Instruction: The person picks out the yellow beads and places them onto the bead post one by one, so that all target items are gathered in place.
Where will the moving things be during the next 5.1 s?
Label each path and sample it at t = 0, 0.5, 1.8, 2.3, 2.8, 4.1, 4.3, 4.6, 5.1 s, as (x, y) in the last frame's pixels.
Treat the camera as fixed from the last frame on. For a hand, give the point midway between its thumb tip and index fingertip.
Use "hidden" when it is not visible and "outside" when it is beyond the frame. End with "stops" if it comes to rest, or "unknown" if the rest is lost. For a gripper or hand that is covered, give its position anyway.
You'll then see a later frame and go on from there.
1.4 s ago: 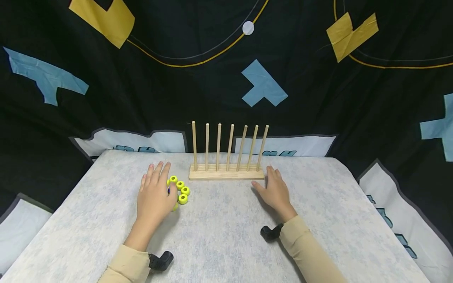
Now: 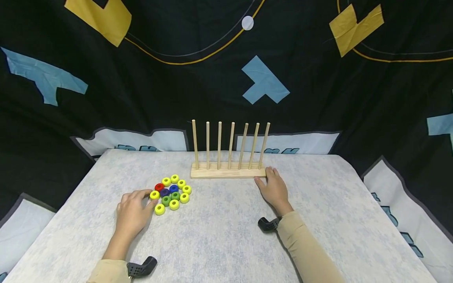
yellow bead: (154, 195) (152, 194) (220, 150) (246, 135) (262, 121) (260, 167) stops
left hand: (150, 194) (148, 193) (217, 151) (243, 135) (259, 122) (265, 122) (267, 120) (266, 118) (228, 148)

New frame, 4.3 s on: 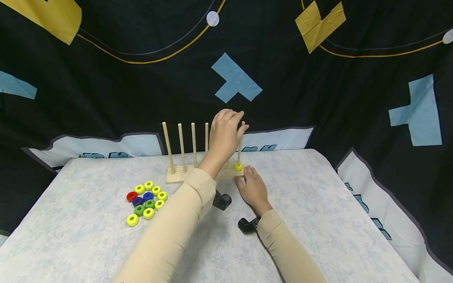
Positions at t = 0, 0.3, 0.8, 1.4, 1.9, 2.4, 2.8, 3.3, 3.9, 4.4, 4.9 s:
yellow bead: (132, 220) (132, 220) (132, 220) (132, 220) (132, 219) (132, 219) (136, 214) (173, 201) (219, 167) (235, 144) (241, 127)
left hand: (240, 119) (238, 117) (201, 150) (143, 200) (135, 216) (132, 218) (136, 212) (172, 199) (216, 168) (230, 145) (235, 128)

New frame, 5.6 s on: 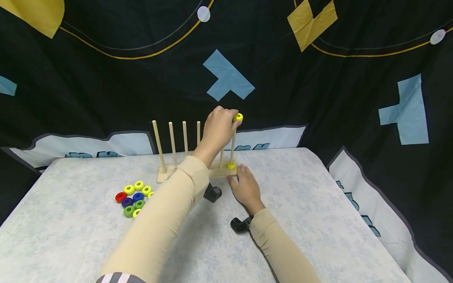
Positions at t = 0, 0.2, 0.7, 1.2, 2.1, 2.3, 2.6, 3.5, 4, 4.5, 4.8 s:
yellow bead: (239, 118) (238, 117) (227, 163) stops
left hand: (235, 118) (234, 118) (233, 118) (236, 118) (225, 134) (224, 159) (220, 184) (157, 198) (135, 208) (135, 211) (136, 214)

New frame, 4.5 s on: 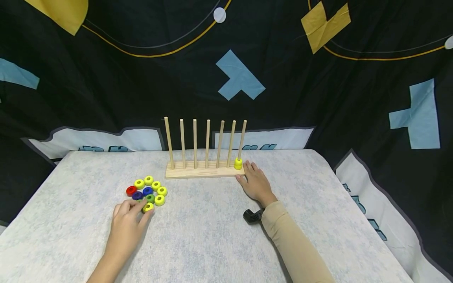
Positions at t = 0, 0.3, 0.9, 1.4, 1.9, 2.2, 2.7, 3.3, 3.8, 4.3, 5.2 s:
yellow bead: (149, 208) (149, 209) (157, 213) (161, 212) (190, 184) (209, 168) (227, 144) (242, 121) (247, 117) (244, 133) (238, 157)
left hand: (146, 205) (147, 208) (156, 211) (161, 210) (188, 183) (208, 168) (225, 144) (239, 121) (243, 117) (246, 120) (237, 182)

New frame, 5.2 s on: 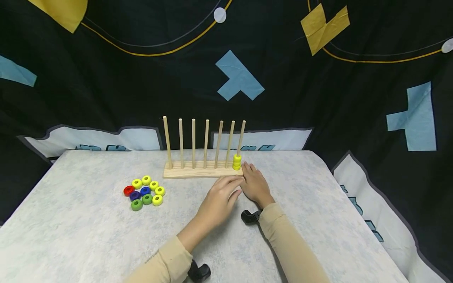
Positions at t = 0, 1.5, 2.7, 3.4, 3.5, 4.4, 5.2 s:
yellow bead: (157, 200) (166, 201) (235, 138) (245, 121) (245, 120) (238, 153) (238, 153)
left hand: (236, 183) (165, 199) (233, 138) (243, 121) (243, 120) (242, 120) (213, 166)

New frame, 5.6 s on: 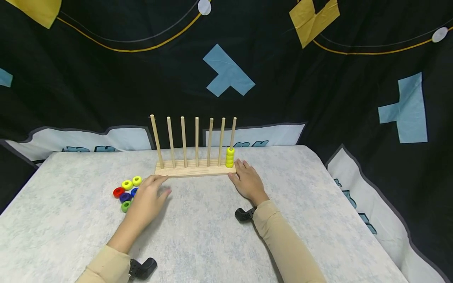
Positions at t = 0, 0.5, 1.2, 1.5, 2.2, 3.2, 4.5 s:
yellow bead: (153, 193) (155, 193) (159, 195) (163, 196) (196, 168) (234, 120) hidden
left hand: (166, 182) (155, 191) (157, 194) (162, 196) (195, 169) (231, 119) (239, 141)

